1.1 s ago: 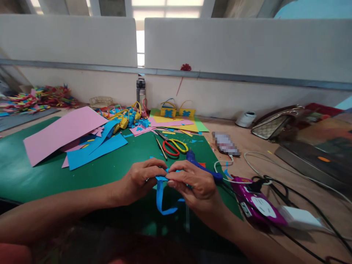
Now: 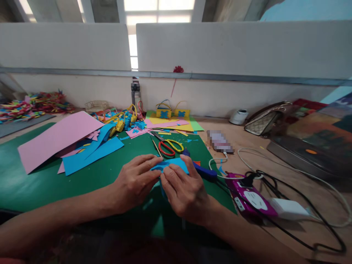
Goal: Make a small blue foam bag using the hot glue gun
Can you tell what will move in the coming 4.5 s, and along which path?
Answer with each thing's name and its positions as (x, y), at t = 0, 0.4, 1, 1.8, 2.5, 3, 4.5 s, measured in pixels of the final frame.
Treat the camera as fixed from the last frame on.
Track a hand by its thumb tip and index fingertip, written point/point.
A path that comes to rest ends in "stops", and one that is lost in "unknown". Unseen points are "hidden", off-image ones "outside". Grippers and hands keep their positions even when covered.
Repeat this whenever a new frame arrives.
small blue foam bag with handle: (169, 169) (172, 170) (177, 173) (171, 170) (168, 175) (167, 176) (166, 187)
left hand: (156, 178)/(164, 175) (156, 178)/(161, 180) (153, 173)/(156, 179) (149, 172)/(152, 178) (158, 179)/(159, 182) (160, 176)/(158, 184) (165, 181)/(153, 192)
right hand: (166, 180)/(161, 179) (161, 180)/(160, 181) (159, 175)/(159, 179) (185, 169)/(175, 158) (171, 171)/(174, 170) (171, 170)/(170, 172) (167, 177)/(166, 184)

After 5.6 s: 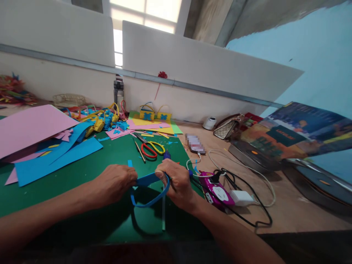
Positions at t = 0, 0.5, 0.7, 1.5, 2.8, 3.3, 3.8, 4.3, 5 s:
small blue foam bag with handle: (149, 180) (158, 172) (160, 164) (148, 166) (150, 187) (149, 191) (148, 180) (145, 175) (144, 175)
left hand: (134, 180)/(131, 187) (136, 167)/(136, 173) (136, 173)/(140, 169) (133, 164)/(139, 160) (144, 176)/(150, 177) (145, 173)/(142, 182) (140, 164)/(136, 173) (136, 161)/(135, 168) (136, 159)/(136, 161)
right hand: (157, 172)/(155, 179) (169, 154)/(173, 168) (171, 147)/(177, 160) (158, 156)/(160, 169) (152, 167)/(153, 174) (150, 172)/(153, 174) (168, 152)/(162, 159) (160, 164)/(158, 163) (158, 165)/(155, 165)

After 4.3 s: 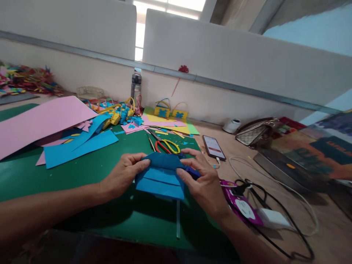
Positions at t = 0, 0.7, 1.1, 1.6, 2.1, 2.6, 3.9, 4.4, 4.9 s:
small blue foam bag with handle: (161, 177) (159, 176) (159, 175) (162, 176) (163, 177) (163, 181) (161, 176) (154, 182) (155, 181)
left hand: (152, 160)/(150, 167) (152, 159)/(151, 161) (152, 156)/(150, 154) (152, 159)/(156, 152) (153, 162)/(159, 157) (149, 164)/(157, 158) (153, 163)/(154, 164) (155, 167)/(155, 171) (153, 163)/(148, 172)
right hand: (178, 167)/(176, 166) (176, 168)/(172, 168) (175, 168)/(168, 157) (175, 166)/(173, 158) (175, 164)/(176, 159) (177, 167)/(173, 163) (176, 168)/(172, 165) (163, 178)/(163, 174) (167, 176)/(167, 180)

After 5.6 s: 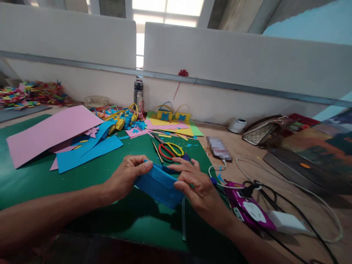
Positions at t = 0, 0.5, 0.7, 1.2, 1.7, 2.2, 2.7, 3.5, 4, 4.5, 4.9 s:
small blue foam bag with handle: (159, 186) (162, 187) (163, 194) (164, 197) (162, 198) (163, 199) (164, 190) (167, 177) (166, 184) (166, 190) (163, 190)
left hand: (155, 162)/(146, 172) (159, 170)/(154, 178) (161, 173)/(153, 182) (164, 181)/(162, 192) (165, 183)/(162, 189) (165, 182)/(163, 187) (159, 172)/(156, 177) (152, 155)/(152, 156) (162, 176)/(162, 183) (164, 180)/(167, 185) (163, 178)/(163, 187)
right hand: (174, 179)/(176, 191) (170, 179)/(170, 185) (170, 182)/(174, 193) (171, 182)/(172, 191) (169, 182)/(166, 189) (170, 182)/(167, 189) (178, 179)/(176, 187) (183, 173)/(181, 181) (172, 180)/(170, 178) (177, 177)/(171, 183) (175, 183)/(166, 186)

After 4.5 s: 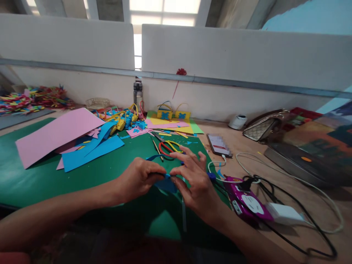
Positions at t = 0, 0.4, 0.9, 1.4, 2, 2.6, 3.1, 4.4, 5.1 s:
small blue foam bag with handle: (165, 184) (163, 184) (164, 181) (165, 183) (166, 184) (166, 182) (164, 185) (159, 192) (161, 188)
left hand: (164, 175)/(166, 180) (163, 173)/(163, 182) (155, 181)/(166, 170) (159, 181)/(165, 180) (164, 181)/(165, 184) (162, 180)/(162, 176) (158, 173)/(164, 168) (157, 176)/(164, 177) (153, 176)/(164, 178)

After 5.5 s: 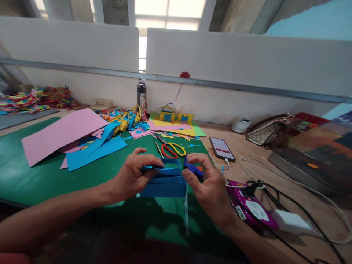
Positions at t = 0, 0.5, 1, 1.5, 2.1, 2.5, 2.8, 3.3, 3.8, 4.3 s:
small blue foam bag with handle: (164, 182) (168, 183) (170, 187) (171, 186) (168, 188) (167, 190) (167, 192) (169, 194) (170, 194) (167, 198)
left hand: (157, 167)/(162, 169) (162, 169)/(165, 173) (168, 172)/(164, 176) (171, 184)/(173, 174) (168, 181)/(168, 172) (171, 178)/(166, 178) (171, 178)/(170, 178) (171, 177)/(170, 183) (173, 177)/(176, 179) (172, 173)/(174, 180)
right hand: (182, 167)/(185, 163) (175, 173)/(175, 182) (172, 173)/(177, 186) (174, 173)/(172, 182) (173, 175)/(169, 185) (173, 176)/(169, 187) (172, 178)/(170, 186) (174, 178)/(178, 188) (177, 177)/(179, 186) (165, 186)/(165, 181)

